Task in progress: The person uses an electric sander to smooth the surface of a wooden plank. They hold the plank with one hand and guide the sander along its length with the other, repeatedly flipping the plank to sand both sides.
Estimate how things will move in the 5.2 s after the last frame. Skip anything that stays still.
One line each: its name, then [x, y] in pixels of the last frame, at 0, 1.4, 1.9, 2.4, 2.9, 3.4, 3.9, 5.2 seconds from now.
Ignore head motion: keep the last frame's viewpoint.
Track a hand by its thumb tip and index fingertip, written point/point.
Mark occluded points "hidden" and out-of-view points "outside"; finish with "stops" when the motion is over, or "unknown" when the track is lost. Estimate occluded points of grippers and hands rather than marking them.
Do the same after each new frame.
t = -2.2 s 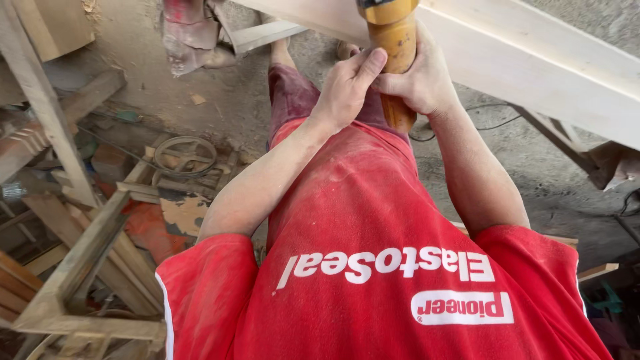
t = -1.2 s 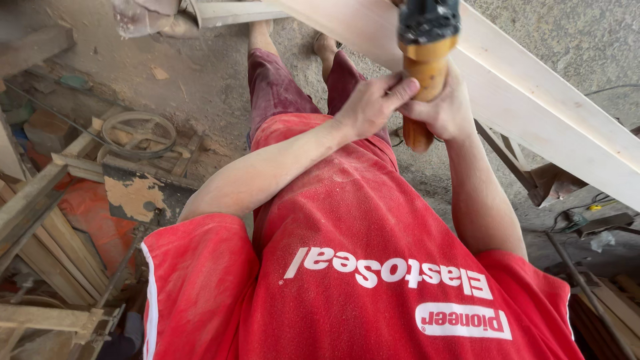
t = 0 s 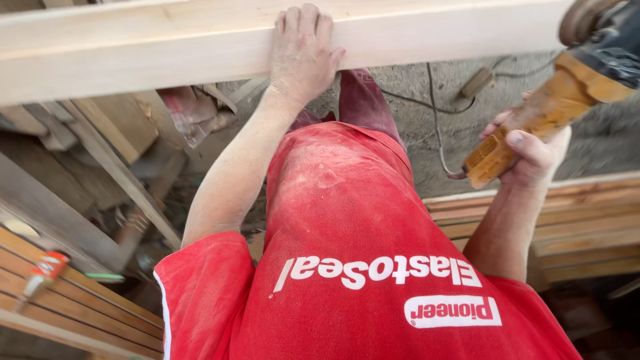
yellow and black electric sander: [560, 98] [591, 93] [588, 82] [571, 89] [553, 101] [550, 122] [538, 149] [513, 128]
long pale wooden plank: [350, 32] [374, 22] [359, 14] outside outside outside outside outside
left hand: [339, 53]/[322, 18] [400, 55]/outside [351, 40]/[401, 2] [369, 10]/outside [356, 19]/outside outside outside outside
right hand: [517, 133]/[527, 101] [552, 119]/[563, 88] [551, 114]/[557, 85] [536, 118]/[541, 86] [520, 119]/[526, 94] [519, 135]/[526, 110] [542, 154]/[530, 136] [519, 132]/[506, 117]

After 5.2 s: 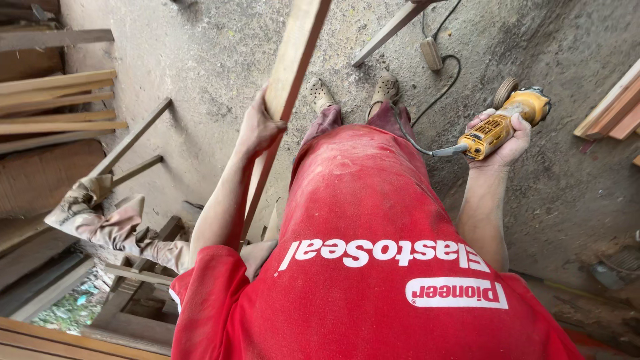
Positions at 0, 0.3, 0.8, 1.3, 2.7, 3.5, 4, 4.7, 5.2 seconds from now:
yellow and black electric sander: [510, 118] [512, 109] [524, 80] [516, 62] [509, 26] [369, 4] [264, 102] [228, 192] [211, 253]
long pale wooden plank: [285, 85] [287, 91] [249, 105] [234, 134] [237, 132] [259, 129] [226, 211] stops
left hand: [283, 127]/[264, 82] [275, 138]/[270, 93] [242, 146]/[240, 105] [259, 154]/[245, 113] [239, 151]/[232, 141] [260, 151]/[248, 136] [328, 169]/[294, 141] [303, 236]/[286, 223] [231, 262]/[224, 258]
right hand: [519, 117]/[494, 114] [519, 110]/[497, 104] [534, 72]/[508, 74] [534, 49]/[506, 59] [527, 11]/[495, 30] outside/[349, 5] [285, 108]/[275, 97] [256, 215]/[247, 195] [229, 276]/[230, 257]

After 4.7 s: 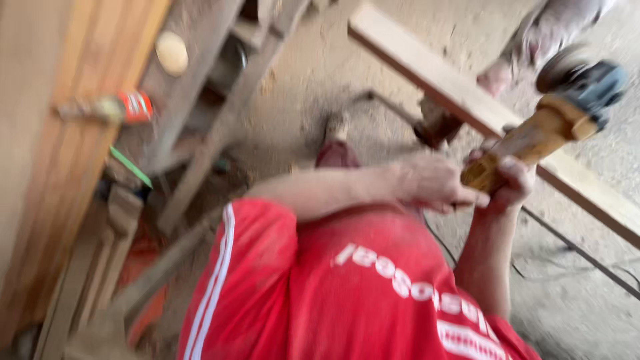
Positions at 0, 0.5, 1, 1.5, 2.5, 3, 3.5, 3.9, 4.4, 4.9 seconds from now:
yellow and black electric sander: [545, 130] [440, 79] [408, 62] [394, 69] [473, 124] [392, 58] [455, 110] [435, 92] [419, 76] [483, 157]
long pale wooden plank: [560, 172] [560, 172] [554, 137] [556, 144] [564, 147] [540, 124] [553, 125] [542, 131] [535, 128] [542, 136]
left hand: [458, 210]/[494, 205] [366, 67]/[361, 44] [380, 44]/[385, 7] [380, 45]/[387, 15] [380, 40]/[387, 18] [381, 30]/[385, 30] [375, 31]/[377, 23] [374, 34]/[381, 11] [366, 27]/[370, 2] [372, 21]/outside
right hand: [509, 169]/[509, 134] [414, 118]/[417, 98] [386, 102]/[397, 82] [373, 102]/[386, 81] [448, 141]/[453, 130] [372, 86]/[384, 67] [431, 129]/[438, 120] [413, 113]/[419, 105] [393, 98]/[406, 86] [462, 165]/[464, 160]

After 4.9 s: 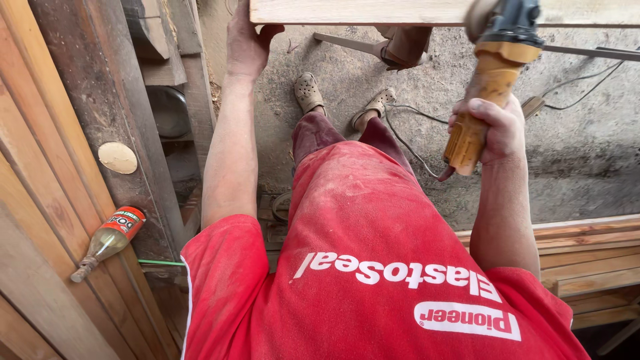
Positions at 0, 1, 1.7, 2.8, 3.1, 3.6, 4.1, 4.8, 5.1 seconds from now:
yellow and black electric sander: [493, 78] [501, 77] [449, 59] [567, 55] [619, 60] [583, 62] [450, 63] [371, 55] [340, 60]
long pale wooden plank: [550, 12] [444, 3] [502, 10] outside [523, 1] [519, 7] [557, 3] [555, 5] [555, 14]
left hand: [285, 23]/outside outside outside [265, 13]/outside [249, 11]/outside [266, 10]/outside [272, 16]/outside [286, 25]/[284, 11] [270, 29]/[276, 12]
right hand: [476, 105]/[473, 90] [479, 100]/[483, 83] [431, 87]/[437, 60] [550, 83]/[548, 62] [594, 81]/[592, 68] [559, 87]/[558, 71] [442, 101]/[439, 79] [372, 100]/[369, 72] [345, 96]/[341, 66]

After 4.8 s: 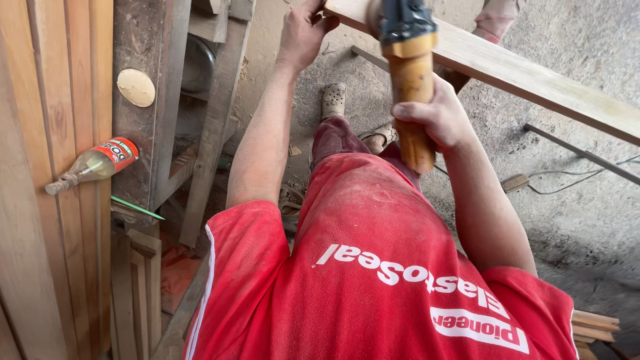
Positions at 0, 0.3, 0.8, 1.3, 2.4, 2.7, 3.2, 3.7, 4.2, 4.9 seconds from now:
yellow and black electric sander: [411, 70] [382, 63] [522, 126] [623, 181] [552, 83] [618, 119] [626, 101] outside outside outside
long pale wooden plank: [565, 95] [563, 102] [573, 112] [558, 81] [537, 10] [581, 32] [602, 28] [631, 57] [626, 66] [614, 80]
left hand: [334, 16]/[338, 2] [319, 13]/outside outside outside outside outside outside outside outside outside
right hand: [398, 111]/[401, 85] [374, 98]/[378, 70] [499, 145]/[501, 132] [605, 190]/[601, 177] [526, 111]/[534, 87] [599, 124]/[599, 116] [605, 115]/[604, 102] outside/[639, 148] outside/[634, 135] outside

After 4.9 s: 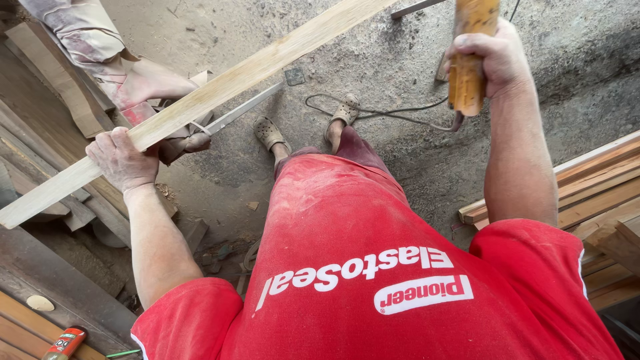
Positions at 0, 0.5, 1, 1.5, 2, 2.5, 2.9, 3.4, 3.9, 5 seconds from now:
yellow and black electric sander: [474, 22] [449, 31] [377, 73] [334, 93] [454, 48] [404, 26] outside [437, 18] outside outside
long pale wooden plank: [310, 36] [293, 43] [251, 84] [240, 78] [261, 61] [290, 23] [297, 30] [309, 22] [315, 18] outside
left hand: [149, 143]/[127, 140] [147, 149]/[123, 148] [148, 149]/[138, 142] [132, 146]/[125, 134] [184, 147]/[123, 113] [252, 50]/[257, 29] [272, 54]/[253, 45] [280, 48]/[259, 43] [276, 51]/[259, 43] [286, 50]/[263, 42]
right hand: [457, 43]/[462, 26] [438, 60]/[439, 39] [367, 104]/[370, 84] [328, 126]/[333, 104] [444, 75]/[437, 63] [402, 58]/[401, 30] [489, 7]/outside [428, 50]/[428, 27] [484, 13]/outside [483, 12]/outside

